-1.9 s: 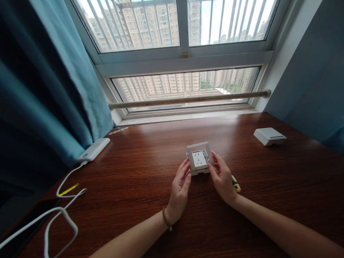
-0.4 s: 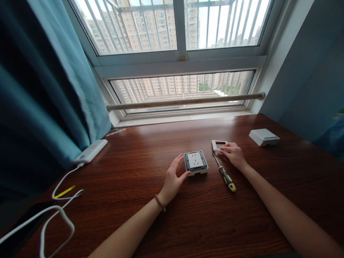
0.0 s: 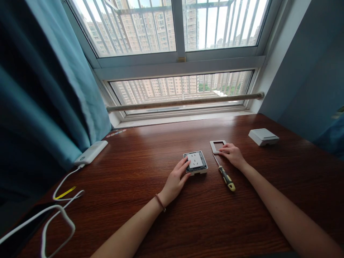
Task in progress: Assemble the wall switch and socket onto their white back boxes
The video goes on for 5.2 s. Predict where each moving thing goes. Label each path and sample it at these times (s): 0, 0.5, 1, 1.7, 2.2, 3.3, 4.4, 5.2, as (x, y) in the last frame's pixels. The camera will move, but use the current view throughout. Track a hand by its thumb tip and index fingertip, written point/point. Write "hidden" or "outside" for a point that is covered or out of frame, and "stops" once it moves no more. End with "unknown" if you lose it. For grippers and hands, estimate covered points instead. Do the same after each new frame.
yellow and black screwdriver: (224, 173) (224, 173) (224, 173) (219, 165) (183, 144) (178, 150) (174, 145) (176, 146)
left hand: (190, 173)/(192, 161) (188, 176)/(194, 164) (190, 178)/(193, 165) (188, 166)/(192, 156) (187, 151)/(188, 141) (183, 156)/(184, 149) (180, 150)/(181, 145) (182, 151)/(181, 146)
right hand: (219, 152)/(218, 152) (220, 152)/(218, 152) (221, 155)/(214, 155) (219, 167)/(214, 162) (195, 167)/(193, 145) unknown

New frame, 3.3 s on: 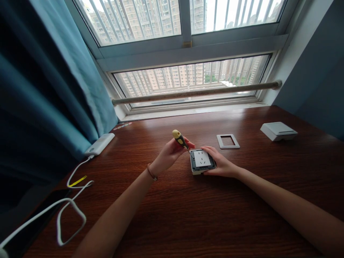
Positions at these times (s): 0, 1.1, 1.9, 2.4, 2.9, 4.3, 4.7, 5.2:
yellow and black screwdriver: (184, 144) (181, 139) (183, 139) (184, 139) (185, 140) (186, 141) (190, 141) (187, 141)
left hand: (189, 150)/(189, 143) (185, 144)/(186, 139) (187, 145)/(187, 140) (190, 146)/(188, 141) (195, 145)/(191, 134) (194, 146)/(186, 127) (193, 146)/(189, 129) (193, 147)/(192, 133)

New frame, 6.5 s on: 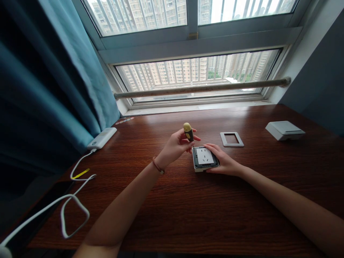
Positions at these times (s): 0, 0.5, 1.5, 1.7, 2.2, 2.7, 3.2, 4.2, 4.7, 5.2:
left hand: (199, 143)/(197, 133) (201, 146)/(197, 134) (201, 146)/(202, 141) (200, 146)/(196, 138) (196, 144)/(196, 133) (198, 145)/(196, 132) (194, 143)/(193, 140) (198, 143)/(197, 134) (202, 146)/(198, 137) (198, 144)/(196, 140)

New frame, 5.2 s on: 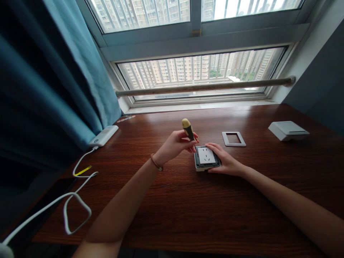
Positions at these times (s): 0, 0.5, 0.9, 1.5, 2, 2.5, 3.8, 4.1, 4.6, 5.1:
yellow and black screwdriver: (191, 135) (206, 131) (211, 133) (210, 136) (208, 138) (210, 136) (211, 138) (211, 138) (209, 139) (207, 139)
left hand: (199, 143)/(198, 139) (201, 142)/(200, 127) (198, 167)/(192, 141) (200, 170)/(198, 146) (200, 171)/(199, 146) stops
right hand: (210, 174)/(206, 146) (206, 134)/(205, 130) (210, 134)/(210, 131) (208, 139)/(209, 133) (209, 143)/(207, 128) (210, 138)/(213, 129) (208, 143)/(213, 132) (205, 143)/(211, 124) (213, 133)/(212, 123) (212, 132)/(210, 120)

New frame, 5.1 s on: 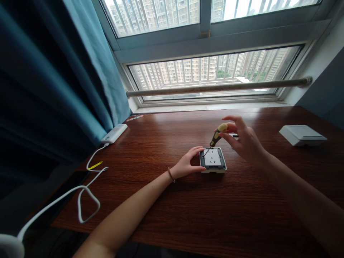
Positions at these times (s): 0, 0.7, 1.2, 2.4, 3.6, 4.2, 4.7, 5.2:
right hand: (220, 134)/(218, 121) (221, 131)/(219, 124) (222, 131)/(220, 125) (223, 132)/(218, 121) (220, 134)/(217, 122) (220, 139)/(214, 131) stops

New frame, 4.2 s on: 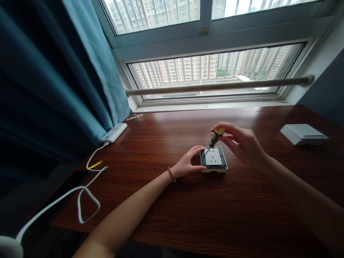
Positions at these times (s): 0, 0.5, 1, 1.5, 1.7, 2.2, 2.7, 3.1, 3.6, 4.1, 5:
yellow and black screwdriver: (214, 141) (214, 140) (214, 140) (213, 141) (215, 139) (244, 149) (247, 159) (247, 160) (245, 161) (240, 166) (240, 165)
right hand: (221, 138)/(215, 130) (221, 138)/(215, 129) (221, 137)/(215, 129) (221, 138)/(215, 130) (221, 135)/(217, 124) (251, 135)/(248, 128) (253, 145)/(250, 138) (252, 146)/(250, 139) (250, 148)/(247, 141) (243, 153)/(240, 145) (243, 152)/(240, 144)

